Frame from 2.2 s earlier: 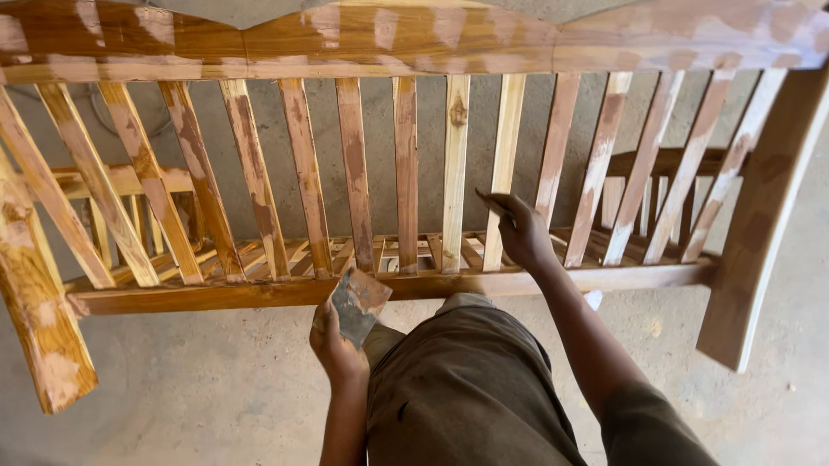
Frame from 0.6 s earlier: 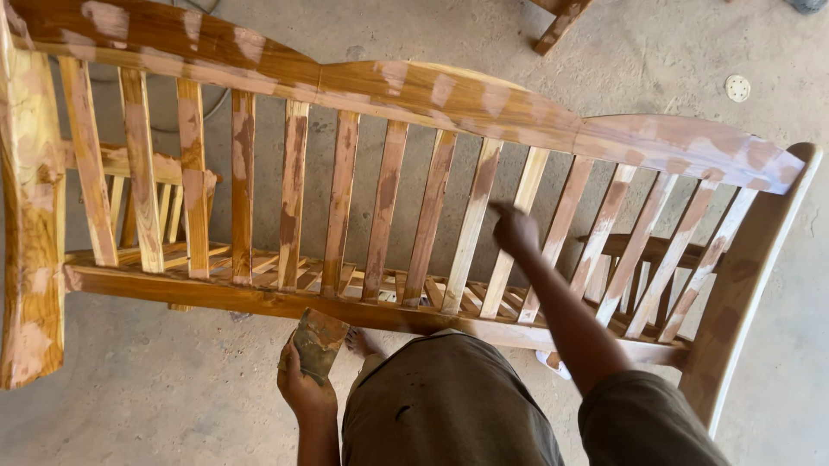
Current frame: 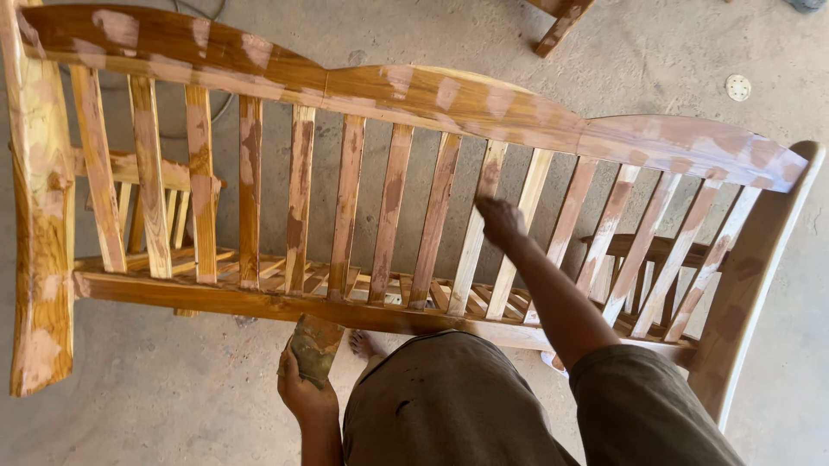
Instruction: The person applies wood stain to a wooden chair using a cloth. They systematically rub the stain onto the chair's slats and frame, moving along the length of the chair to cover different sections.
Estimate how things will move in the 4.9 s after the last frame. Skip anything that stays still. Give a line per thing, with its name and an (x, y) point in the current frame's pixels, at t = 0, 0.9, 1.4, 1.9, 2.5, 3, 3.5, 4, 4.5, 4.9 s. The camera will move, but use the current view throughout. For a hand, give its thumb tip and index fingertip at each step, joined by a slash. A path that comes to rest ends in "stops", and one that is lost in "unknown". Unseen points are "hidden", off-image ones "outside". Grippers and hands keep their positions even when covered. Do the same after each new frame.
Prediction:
wide metal scraper plate smeared with putty: (315, 348) (312, 374) hidden hidden (295, 364) (298, 394) (288, 389) (286, 390) (296, 373) (293, 380)
small dark metal scraper blade: (484, 205) (470, 273) (473, 232) (460, 300) (488, 252) (470, 281) (479, 294) (468, 297) (478, 303) (491, 228)
left hand: (283, 354)/(293, 337) (281, 381)/(292, 360) (288, 316)/(296, 303) (277, 285)/(287, 274) (262, 369)/(274, 351) (296, 401)/(274, 384) (253, 392)/(269, 374) (252, 398)/(269, 373) (269, 377)/(282, 358) (258, 393)/(269, 370)
right hand: (495, 214)/(472, 200) (469, 287)/(461, 263) (475, 248)/(461, 220) (464, 305)/(448, 292) (492, 258)/(487, 245) (469, 296)/(462, 269) (478, 299)/(463, 284) (473, 317)/(458, 298) (479, 297)/(478, 287) (499, 237)/(484, 221)

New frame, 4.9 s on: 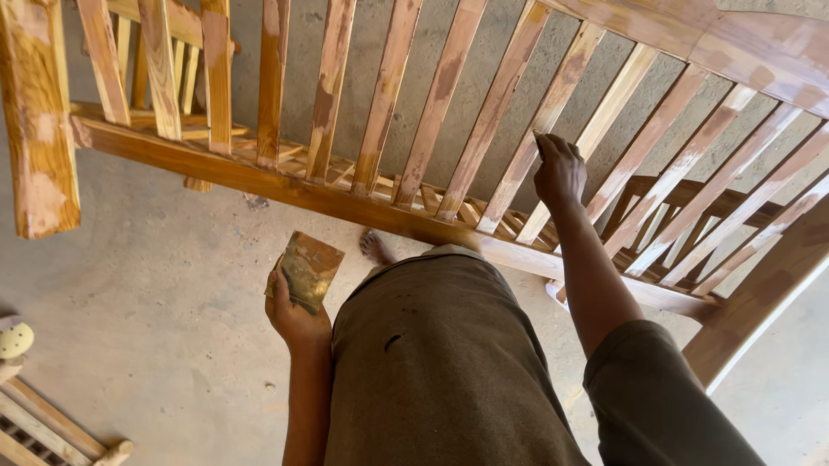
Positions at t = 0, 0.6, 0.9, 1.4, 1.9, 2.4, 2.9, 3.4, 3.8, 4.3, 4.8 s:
wide metal scraper plate smeared with putty: (310, 269) (328, 252) (327, 262) (300, 285) (318, 273) (314, 254) (357, 286) (372, 287) (385, 265) (378, 311) (372, 314)
small dark metal scraper blade: (543, 142) (517, 222) (518, 245) (498, 203) (529, 238) (624, 113) (591, 129) (618, 69) (552, 174) (546, 199) (565, 171)
left hand: (274, 276)/(285, 255) (289, 256)/(303, 236) (291, 261)/(306, 243) (263, 287)/(277, 266) (281, 275)/(295, 254) (280, 258)/(290, 236) (325, 288)/(332, 268) (342, 297)/(348, 275) (355, 269)/(362, 248) (346, 314)/(355, 294) (341, 324)/(348, 301)
right hand: (549, 155)/(537, 133) (523, 232)/(513, 210) (523, 238)/(518, 227) (511, 189)/(513, 182) (533, 238)/(535, 226) (625, 133)/(625, 99) (580, 160)/(579, 120) (629, 89)/(604, 65) (563, 187)/(538, 164) (543, 221)/(535, 191) (568, 183)/(557, 163)

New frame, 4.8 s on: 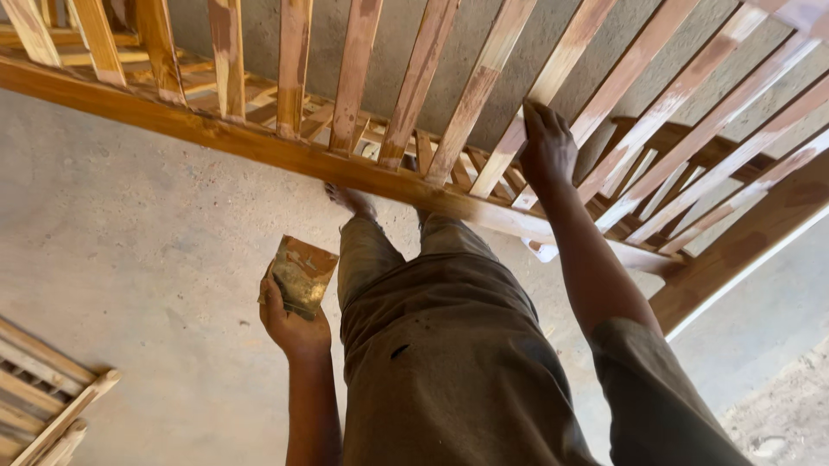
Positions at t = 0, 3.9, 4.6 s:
wide metal scraper plate smeared with putty: (302, 274) hidden (416, 227)
small dark metal scraper blade: (534, 111) hidden (612, 302)
left hand: (264, 285)/(276, 260) (554, 165)/(557, 154) (407, 220)/(412, 209)
right hand: (536, 126)/(524, 101) (634, 286)/(640, 277) (614, 306)/(619, 298)

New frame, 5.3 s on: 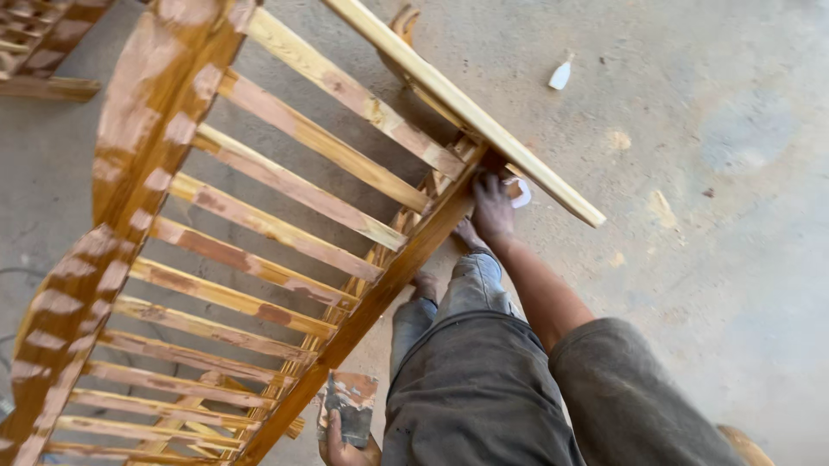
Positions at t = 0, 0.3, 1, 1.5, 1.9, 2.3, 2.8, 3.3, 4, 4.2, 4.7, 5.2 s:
wide metal scraper plate smeared with putty: (350, 405) (355, 373) (327, 383) (305, 335) (305, 342) (320, 340) (319, 349) (325, 333) (327, 336) (318, 341) (318, 351) (322, 352)
small dark metal scraper blade: (487, 175) (511, 172) (494, 163) (502, 219) (492, 175) (498, 171) (509, 186) (504, 190) (493, 173) (503, 184) (510, 183) (518, 172)
left hand: (332, 412)/(334, 398) (345, 382)/(336, 372) (314, 390)/(305, 381) (286, 342)/(286, 326) (284, 346)/(288, 332) (299, 346)/(305, 331) (300, 353)/(302, 338) (303, 339)/(303, 321) (308, 342)/(311, 325) (299, 346)/(303, 331) (299, 359)/(299, 341) (302, 358)/(303, 338)
right hand: (479, 201)/(472, 169) (500, 189)/(494, 162) (492, 179)/(485, 150) (511, 206)/(508, 194) (522, 165)/(511, 155) (520, 147)/(516, 131) (524, 173)/(515, 160) (518, 171)/(513, 157) (513, 156)/(513, 141) (518, 177)/(515, 164) (523, 178)/(514, 160) (537, 160)/(526, 141)

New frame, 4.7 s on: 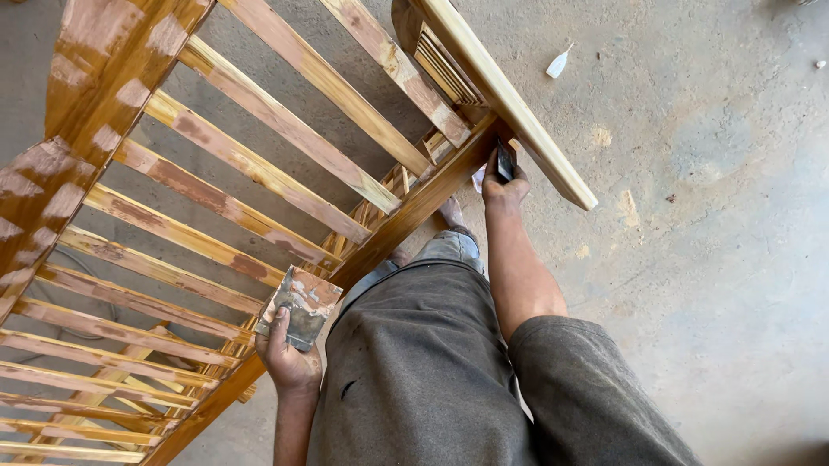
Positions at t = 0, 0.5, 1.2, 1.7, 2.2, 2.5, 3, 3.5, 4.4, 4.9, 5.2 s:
wide metal scraper plate smeared with putty: (301, 307) (306, 306) (321, 303) (319, 306) (305, 311) (306, 312) (304, 314) (304, 309) (309, 306) (313, 312) (296, 323)
small dark metal scraper blade: (505, 160) (515, 149) (507, 166) (494, 155) (501, 161) (507, 162) (494, 157) (496, 125) (497, 151) (535, 158) (523, 136)
left hand: (280, 312)/(280, 294) (285, 311)/(287, 291) (302, 307)/(304, 288) (296, 313)/(300, 294) (286, 317)/(287, 298) (287, 317)/(287, 296) (284, 321)/(284, 299) (286, 317)/(281, 295) (290, 313)/(290, 291) (294, 320)/(294, 298) (277, 332)/(276, 309)
right hand: (520, 157)/(513, 138) (536, 140)/(528, 120) (522, 162)/(514, 143) (510, 149)/(507, 136) (512, 150)/(510, 137) (518, 147)/(516, 132) (500, 146)/(492, 139) (503, 110)/(500, 102) (505, 149)/(506, 135) (524, 165)/(538, 161) (521, 136)/(525, 129)

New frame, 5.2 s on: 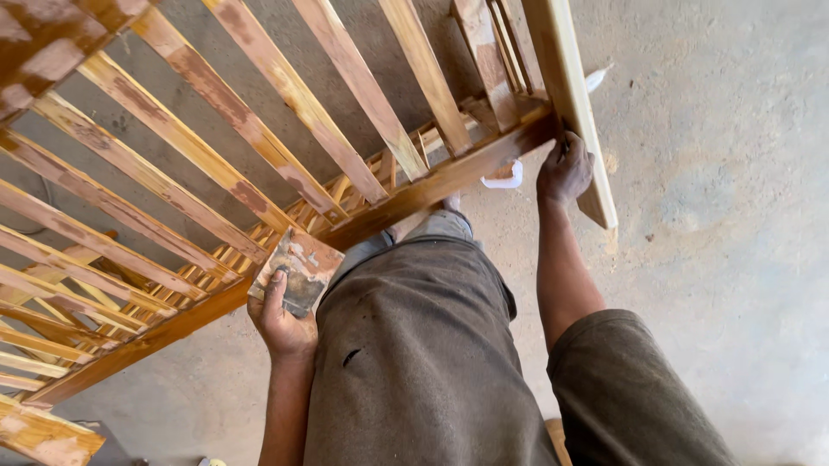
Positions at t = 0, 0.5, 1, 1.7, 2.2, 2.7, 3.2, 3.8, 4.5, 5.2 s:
wide metal scraper plate smeared with putty: (298, 271) (255, 292) (278, 276) (315, 324) (348, 332) (339, 371) (318, 415) (286, 425) (251, 420) (259, 417)
small dark metal scraper blade: (561, 140) (558, 149) (555, 157) (549, 139) (541, 160) (484, 167) (441, 228) (374, 233) (353, 254) (335, 247)
left hand: (277, 275)/(280, 251) (235, 295)/(237, 272) (258, 282)/(261, 262) (294, 330)/(294, 307) (330, 339)/(330, 317) (321, 381)/(320, 360) (303, 424)/(302, 402) (268, 432)/(273, 409) (233, 431)/(234, 406) (240, 429)/(242, 404)
right hand: (560, 139)/(566, 133) (549, 121)/(556, 109) (554, 151)/(555, 145) (546, 132)/(546, 116) (539, 148)/(537, 141) (482, 162)/(477, 144) (437, 224)/(432, 209) (378, 241)/(379, 221) (367, 251)/(352, 233) (349, 250)/(336, 230)

